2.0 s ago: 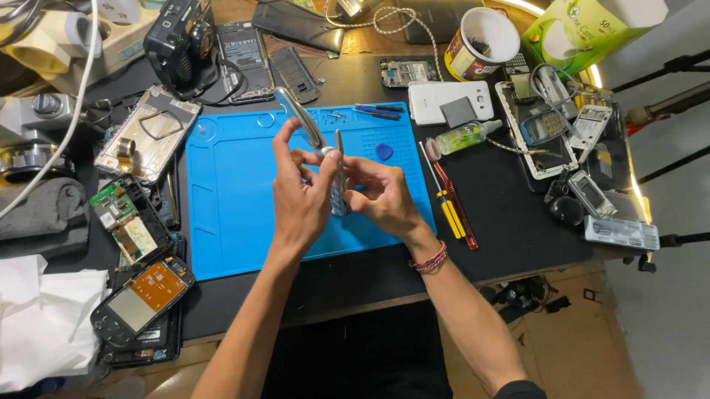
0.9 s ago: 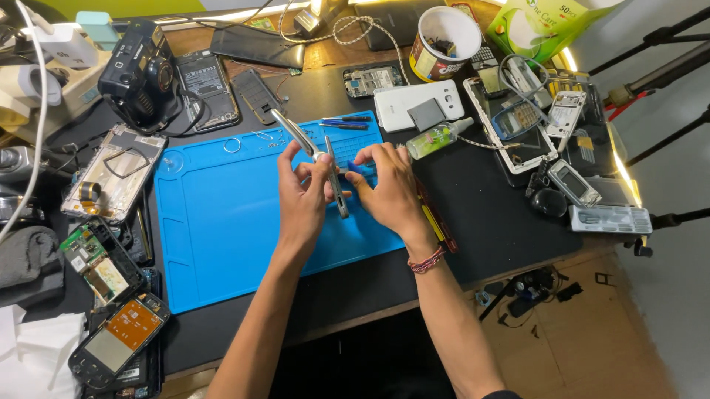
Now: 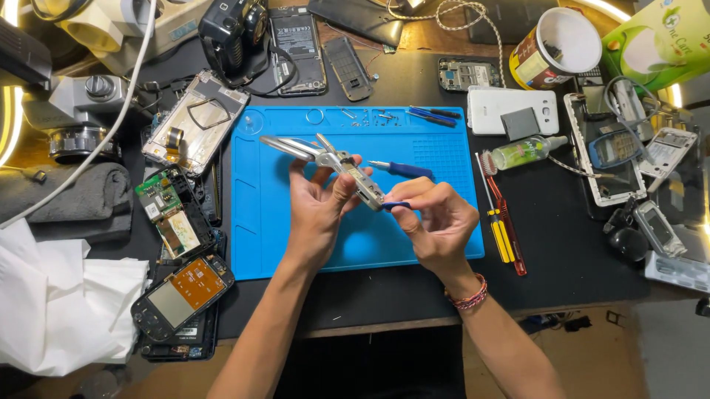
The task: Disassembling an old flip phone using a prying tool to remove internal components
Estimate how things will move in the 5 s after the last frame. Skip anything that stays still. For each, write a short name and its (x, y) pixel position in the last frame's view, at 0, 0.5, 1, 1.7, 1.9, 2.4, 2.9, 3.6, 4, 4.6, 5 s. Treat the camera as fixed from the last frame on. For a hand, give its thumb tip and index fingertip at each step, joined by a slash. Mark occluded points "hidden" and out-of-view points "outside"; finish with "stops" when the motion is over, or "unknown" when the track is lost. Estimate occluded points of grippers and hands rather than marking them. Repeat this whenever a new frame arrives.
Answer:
silver flip phone: (330, 161) (324, 160) (331, 163) (314, 161) (318, 161) (321, 162) (320, 167) (325, 171) (337, 162) (357, 173) (361, 177)
blue plastic prying pick: (395, 204) (387, 208) (381, 200) (386, 212) (384, 209) (385, 206) (387, 209) (388, 203) (400, 195) (400, 194) (397, 200)
left hand: (353, 174)/(318, 149) (364, 180)/(300, 147) (370, 181)/(294, 144) (341, 168)/(301, 150) (348, 172)/(304, 150) (360, 175)/(307, 151) (356, 177)/(308, 153) (369, 187)/(291, 149) (377, 190)/(309, 148) (391, 210)/(324, 145) (394, 213)/(330, 148)
right hand: (389, 208)/(404, 210) (375, 208)/(394, 218) (376, 198)/(389, 208) (380, 208)/(390, 213) (380, 210)/(389, 217) (381, 204)/(388, 218) (382, 212)/(394, 218) (384, 202)/(400, 212) (398, 198)/(408, 203) (397, 196)/(411, 203) (393, 202)/(408, 209)

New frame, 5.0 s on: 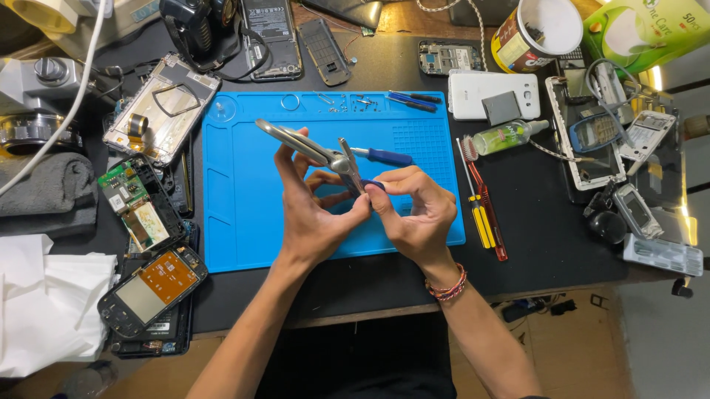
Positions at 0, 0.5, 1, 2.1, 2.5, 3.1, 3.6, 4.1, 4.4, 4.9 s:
silver flip phone: (335, 162) (332, 163) (334, 164) (318, 163) (318, 163) (315, 167) (317, 168) stops
blue plastic prying pick: (373, 185) (370, 183) (366, 184) (344, 177) (346, 174) (349, 171) (356, 170) (350, 174) (349, 175) (340, 173)
left hand: (370, 199)/(301, 132) (365, 199)/(298, 135) (366, 196)/(296, 134) (355, 187)/(282, 140) (353, 185)/(280, 142) (354, 193)/(273, 143) (355, 199)/(278, 140) (358, 187)/(283, 140) (355, 188)/(282, 142) (349, 183)/(277, 138)
right hand: (368, 187)/(383, 194) (367, 183)/(378, 187) (361, 181)/(376, 195) (336, 175)/(348, 194) (341, 172)/(357, 184) (348, 173)/(360, 176) (360, 166)/(370, 172) (347, 175)/(359, 176) (346, 176)/(360, 180) (335, 173)/(344, 191)

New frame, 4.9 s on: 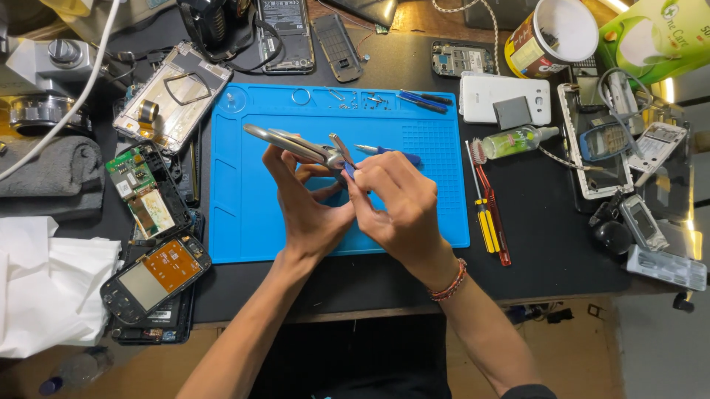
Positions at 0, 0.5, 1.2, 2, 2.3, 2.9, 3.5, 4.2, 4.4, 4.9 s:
silver flip phone: (331, 160) (330, 163) (330, 165) (326, 152) (334, 78) (370, 112) (327, 95) stops
blue plastic prying pick: (351, 170) (355, 164) (354, 164) (352, 150) (359, 84) (399, 120) (380, 143) (381, 142) (389, 138) (387, 139)
gray phone back housing with antenna: hidden hidden hidden hidden hidden hidden (353, 116) (344, 119) (337, 120) (345, 128)
left hand: (358, 180)/(289, 131) (360, 187)/(287, 134) (362, 186)/(286, 136) (361, 182)/(291, 128) (361, 122)/(304, 53) (390, 148)/(354, 74) (346, 123)/(324, 79) (321, 128)/(339, 76) (314, 128)/(340, 67) (323, 139)/(343, 55)
right hand: (345, 169)/(354, 187) (354, 165)/(363, 172) (349, 165)/(362, 169) (353, 148)/(363, 151) (394, 120)/(403, 125) (398, 114)/(398, 125) (373, 143)/(379, 136) (379, 135)/(383, 133) (392, 143)/(402, 133) (388, 144)/(390, 128)

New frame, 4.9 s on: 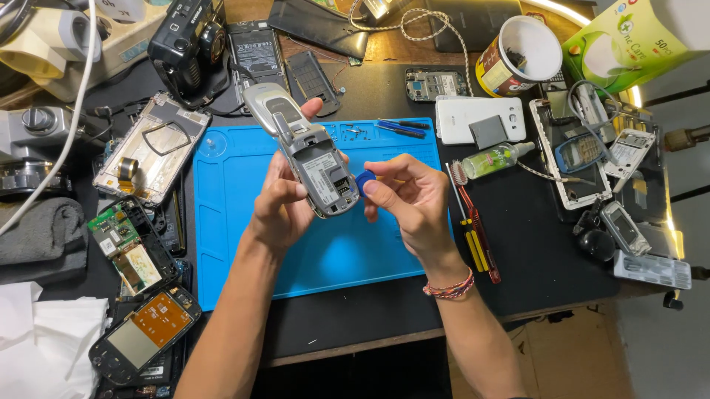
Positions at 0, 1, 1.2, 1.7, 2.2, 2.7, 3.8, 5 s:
silver flip phone: (303, 144) (314, 149) (316, 144) (307, 137) (302, 130) (323, 147) (349, 159) (304, 125)
blue plastic prying pick: (365, 181) (368, 174) (375, 173) (370, 175) (358, 173) (360, 161) (328, 175) (353, 184)
gray phone back housing with antenna: (323, 173) (330, 176) (337, 174) (330, 167) (323, 162) (324, 175) hidden (317, 163)
left hand: (302, 188)/(316, 102) (317, 190)/(326, 117) (319, 198)/(315, 118) (317, 186)/(303, 117) (314, 174)/(291, 100) (303, 206)/(315, 118) (319, 200)/(326, 142) (298, 179)/(299, 111)
right hand: (366, 186)/(367, 169) (367, 177)/(371, 165) (376, 175)/(379, 163) (371, 176)/(370, 164) (361, 175)/(360, 164) (360, 163)/(366, 151) (329, 185)/(332, 184) (349, 183)/(352, 171)

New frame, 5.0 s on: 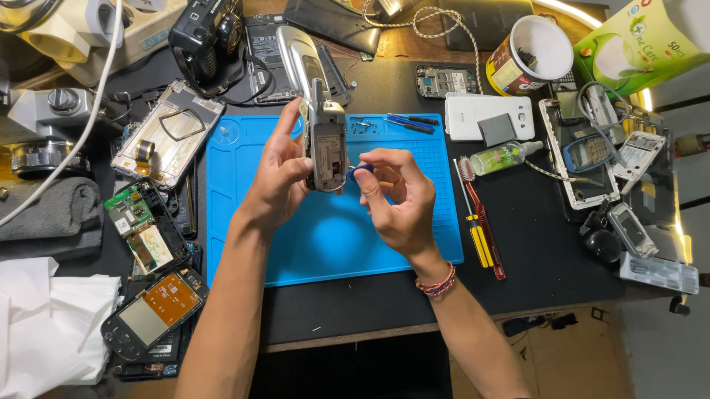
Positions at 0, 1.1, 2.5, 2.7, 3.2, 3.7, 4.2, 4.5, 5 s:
silver flip phone: (317, 113) (341, 129) (361, 136) (361, 133) (359, 140) (354, 134) (339, 132) (333, 132) (282, 177)
blue plastic prying pick: (363, 171) (378, 172) (385, 163) (390, 158) (387, 154) (381, 157) (363, 175) (351, 187) (331, 207)
gray phone back housing with antenna: (328, 151) (345, 167) (359, 173) (361, 168) (361, 168) (359, 168) (375, 155) (359, 160) (305, 209)
left hand: (310, 165)/(313, 100) (340, 184)/(346, 119) (362, 178)/(366, 127) (359, 177)/(365, 120) (341, 182)/(364, 120) (340, 179)/(347, 131) (332, 180)/(330, 131) (333, 182)/(328, 133) (288, 226)/(275, 185)
right hand: (360, 170)/(363, 158) (380, 168)/(385, 157) (384, 163)/(389, 156) (388, 154)/(395, 148) (389, 150)/(391, 141) (369, 160)/(381, 148) (388, 149)/(394, 142) (370, 158)/(380, 149) (321, 216)/(324, 195)

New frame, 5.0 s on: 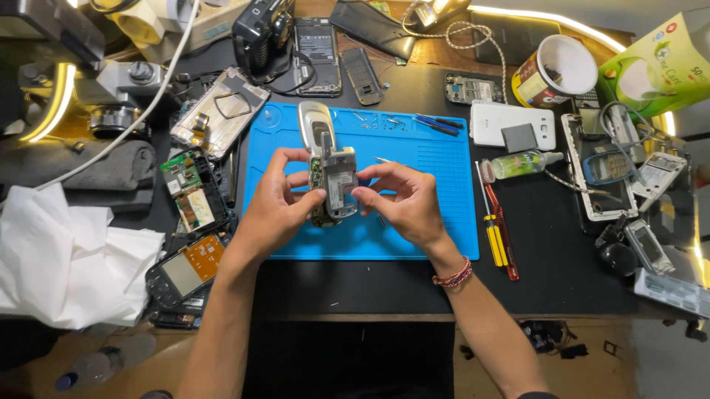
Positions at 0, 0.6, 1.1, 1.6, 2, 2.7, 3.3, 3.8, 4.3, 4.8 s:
silver flip phone: (318, 158) (291, 184) (288, 185) stops
blue plastic prying pick: (365, 183) (338, 194) (369, 181) (386, 186) hidden hidden hidden hidden hidden hidden
gray phone back housing with antenna: (341, 184) (318, 207) (322, 217) (342, 205) (331, 204) (312, 208) (311, 207) (311, 206) (303, 205) (305, 208)
left hand: (325, 197)/(316, 160) (291, 215)/(273, 177) (321, 226)/(309, 200) (331, 204)/(319, 182) (311, 208)/(306, 191) (293, 231)/(286, 208) (306, 244)/(288, 211) (307, 242)/(289, 212) (272, 224)/(283, 224) (275, 226)/(287, 243)
right hand: (354, 192)/(359, 174) (342, 199)/(339, 186) (371, 180)/(368, 178) (350, 200)/(355, 172) (345, 201)/(347, 161) (329, 207)/(333, 171) (326, 205)/(330, 171) (333, 204)/(334, 169) (328, 203)/(329, 173) (338, 197)/(341, 168)

